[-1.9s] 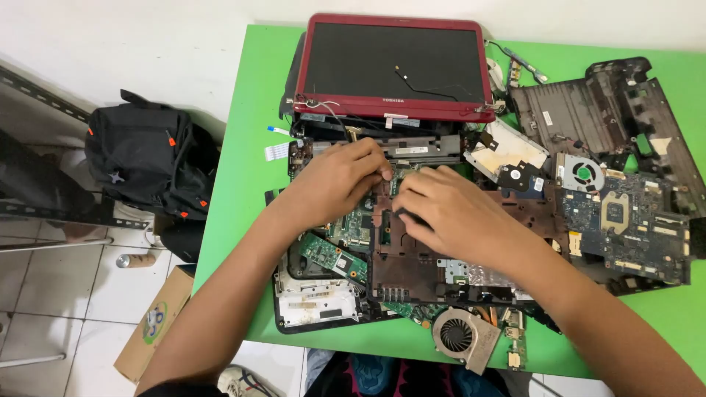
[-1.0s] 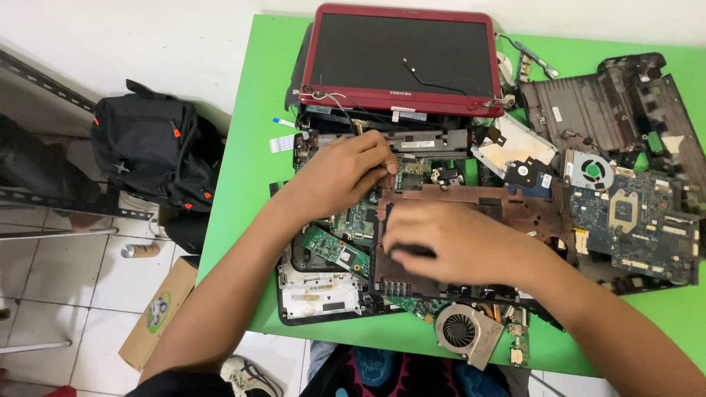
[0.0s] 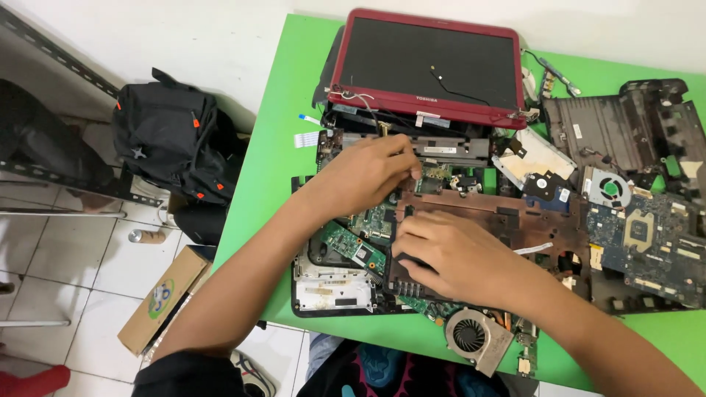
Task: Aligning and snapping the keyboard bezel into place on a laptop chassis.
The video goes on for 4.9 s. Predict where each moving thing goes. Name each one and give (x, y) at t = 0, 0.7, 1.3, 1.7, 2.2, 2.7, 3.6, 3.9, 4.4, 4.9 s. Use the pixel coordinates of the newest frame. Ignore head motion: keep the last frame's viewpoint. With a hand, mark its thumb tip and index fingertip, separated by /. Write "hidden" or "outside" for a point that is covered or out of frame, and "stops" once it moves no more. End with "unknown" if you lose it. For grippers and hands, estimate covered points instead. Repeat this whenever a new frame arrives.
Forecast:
copper-brown laptop keyboard bezel: (488, 249) (488, 253) (491, 250) (494, 239) (490, 243) stops
small black sponge-like pad: (413, 261) hidden hidden hidden (435, 277) (451, 273) (438, 294) (439, 285) (446, 285) (439, 268)
left hand: (407, 172)/(411, 174) (403, 170)/(414, 176) (419, 229)/(419, 188) (416, 224)/(412, 186) (419, 226)/(426, 199) (417, 233)/(440, 207) (419, 235)/(435, 207) (419, 236)/(433, 202) stops
right hand: (403, 261)/(402, 254) (391, 289)/(389, 284) (406, 281)/(404, 273) (425, 266)/(415, 259) (434, 280)/(415, 264) (439, 283)/(448, 281) (431, 301)/(434, 298) (431, 293)/(436, 291) (436, 295)/(442, 290) (432, 273)/(434, 267)

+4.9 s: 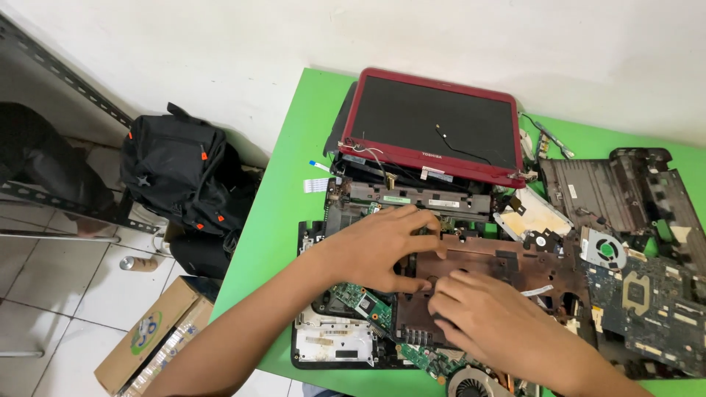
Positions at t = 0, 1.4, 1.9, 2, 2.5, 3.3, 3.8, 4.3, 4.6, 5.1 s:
small black sponge-like pad: (443, 320) hidden hidden hidden hidden hidden hidden (448, 305) (448, 300) (453, 302)
right hand: (437, 325)/(439, 318) (446, 377)/(455, 384) (434, 325)/(420, 321) (442, 314)/(426, 307) (443, 325)/(432, 321) (451, 323)/(441, 319) (443, 345)/(436, 344) (445, 311)/(445, 303) (444, 308)/(441, 295) (455, 302)/(434, 286)

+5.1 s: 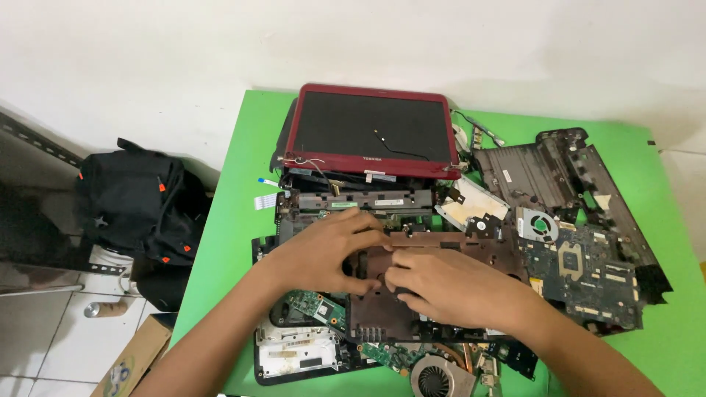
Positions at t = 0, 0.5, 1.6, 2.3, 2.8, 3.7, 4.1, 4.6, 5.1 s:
small black sponge-like pad: (406, 293) (411, 277) (410, 275) (410, 323) hidden hidden hidden (423, 320) (415, 280)
left hand: (378, 286)/(384, 249) (378, 268)/(387, 249) stops
right hand: (406, 293)/(388, 281) (410, 283)/(402, 271) (409, 279)/(398, 266) (413, 328)/(407, 316) (412, 338)/(408, 327) (410, 321)/(398, 311) (413, 325)/(410, 325) (425, 327)/(421, 321) (411, 286)/(415, 280)

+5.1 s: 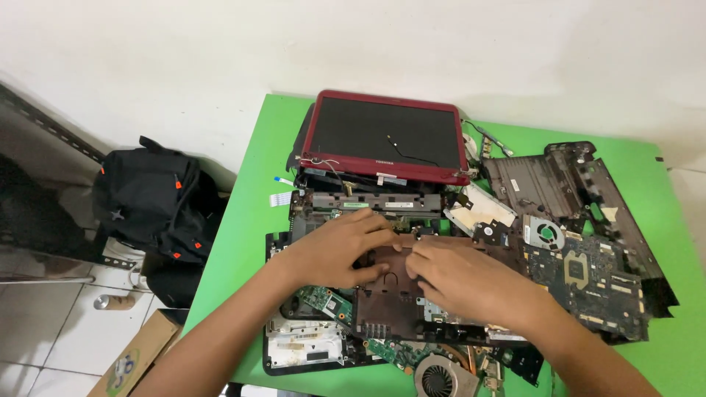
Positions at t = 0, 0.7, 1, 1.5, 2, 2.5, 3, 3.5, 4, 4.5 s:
small black sponge-like pad: (422, 281) (419, 275) (424, 294) (421, 272) (420, 259) hidden hidden hidden hidden (424, 261)
right hand: (419, 287)/(423, 281) (420, 279)/(408, 266) (423, 298)/(408, 286) (418, 278)/(409, 266) (416, 264)/(411, 255) (405, 242)/(410, 244) (411, 250)/(413, 252) (416, 261)/(399, 259) (414, 244)/(415, 243) (425, 264)/(412, 259)

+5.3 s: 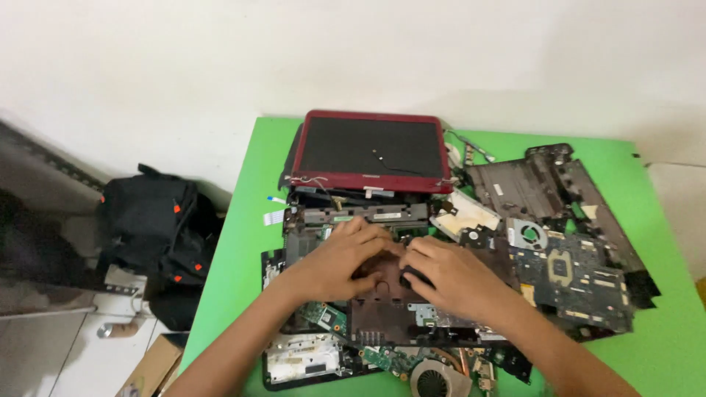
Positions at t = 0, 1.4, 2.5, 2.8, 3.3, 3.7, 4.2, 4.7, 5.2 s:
copper-brown laptop keyboard bezel: (439, 293) (431, 306) stops
small black sponge-like pad: (415, 275) (418, 282) (419, 289) (420, 284) (421, 281) (425, 274) stops
left hand: (383, 278)/(389, 259) (397, 282)/(400, 262) stops
right hand: (408, 278)/(411, 272) (401, 277)/(396, 271) (408, 287)/(412, 284) (409, 283)/(411, 279) (411, 278)/(413, 274) (414, 269)/(416, 266) (414, 263)/(417, 259) (408, 272)/(410, 264) (406, 268)/(411, 261)

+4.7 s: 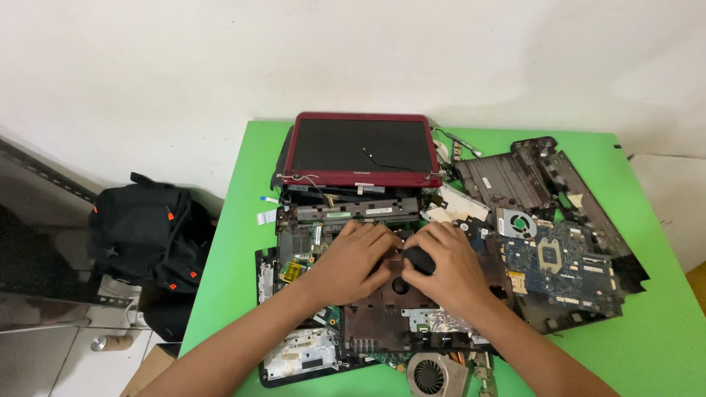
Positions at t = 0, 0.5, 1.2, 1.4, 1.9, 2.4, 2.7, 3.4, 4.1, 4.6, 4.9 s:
small black sponge-like pad: (419, 260) (419, 257) (419, 262) (419, 264) (419, 272) (419, 270) (417, 274) (420, 272) (419, 277) stops
right hand: (406, 258)/(408, 251) (404, 255)/(408, 247) (403, 258)/(407, 253) (403, 258)/(400, 255) (402, 268)/(403, 268) (408, 268)/(409, 261) (404, 273)/(406, 269) (407, 270)/(412, 269) (407, 274)/(409, 272) stops

